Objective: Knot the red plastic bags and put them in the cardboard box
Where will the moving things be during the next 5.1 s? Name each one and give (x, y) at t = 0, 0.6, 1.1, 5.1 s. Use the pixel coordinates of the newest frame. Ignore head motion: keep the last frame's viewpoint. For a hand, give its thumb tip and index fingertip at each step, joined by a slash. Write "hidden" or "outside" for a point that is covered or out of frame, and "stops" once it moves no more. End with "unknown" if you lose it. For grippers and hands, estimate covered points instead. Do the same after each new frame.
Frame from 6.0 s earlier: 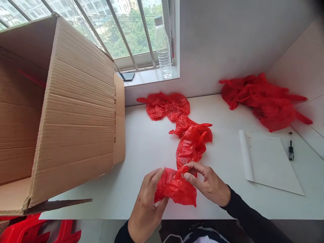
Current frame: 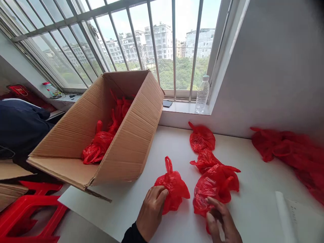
red plastic bag: (172, 189) (179, 231) (180, 228) (94, 150)
left hand: (164, 196)/(170, 196) (172, 235)/(167, 228) (167, 234)/(168, 217) (198, 152)/(197, 146)

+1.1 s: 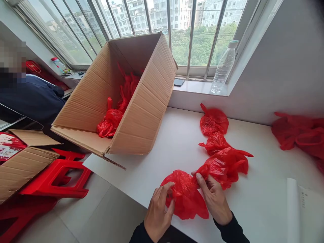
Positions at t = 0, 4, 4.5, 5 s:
red plastic bag: (185, 194) (103, 124) stops
red plastic bag: (214, 122) (214, 122) (188, 126) (177, 161)
left hand: (173, 198)/(174, 185) (206, 133)/(206, 128) (185, 130)/(181, 126) (163, 167)/(165, 163)

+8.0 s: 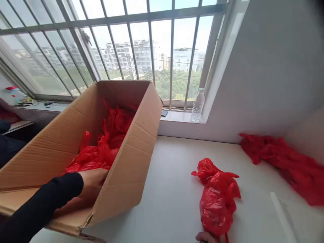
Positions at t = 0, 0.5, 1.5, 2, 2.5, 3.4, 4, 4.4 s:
red plastic bag: (208, 170) (208, 170) (216, 174) (205, 188) (200, 200) (210, 205) (207, 210) (212, 217)
red plastic bag: (218, 205) (218, 205) (269, 212) (274, 202) stops

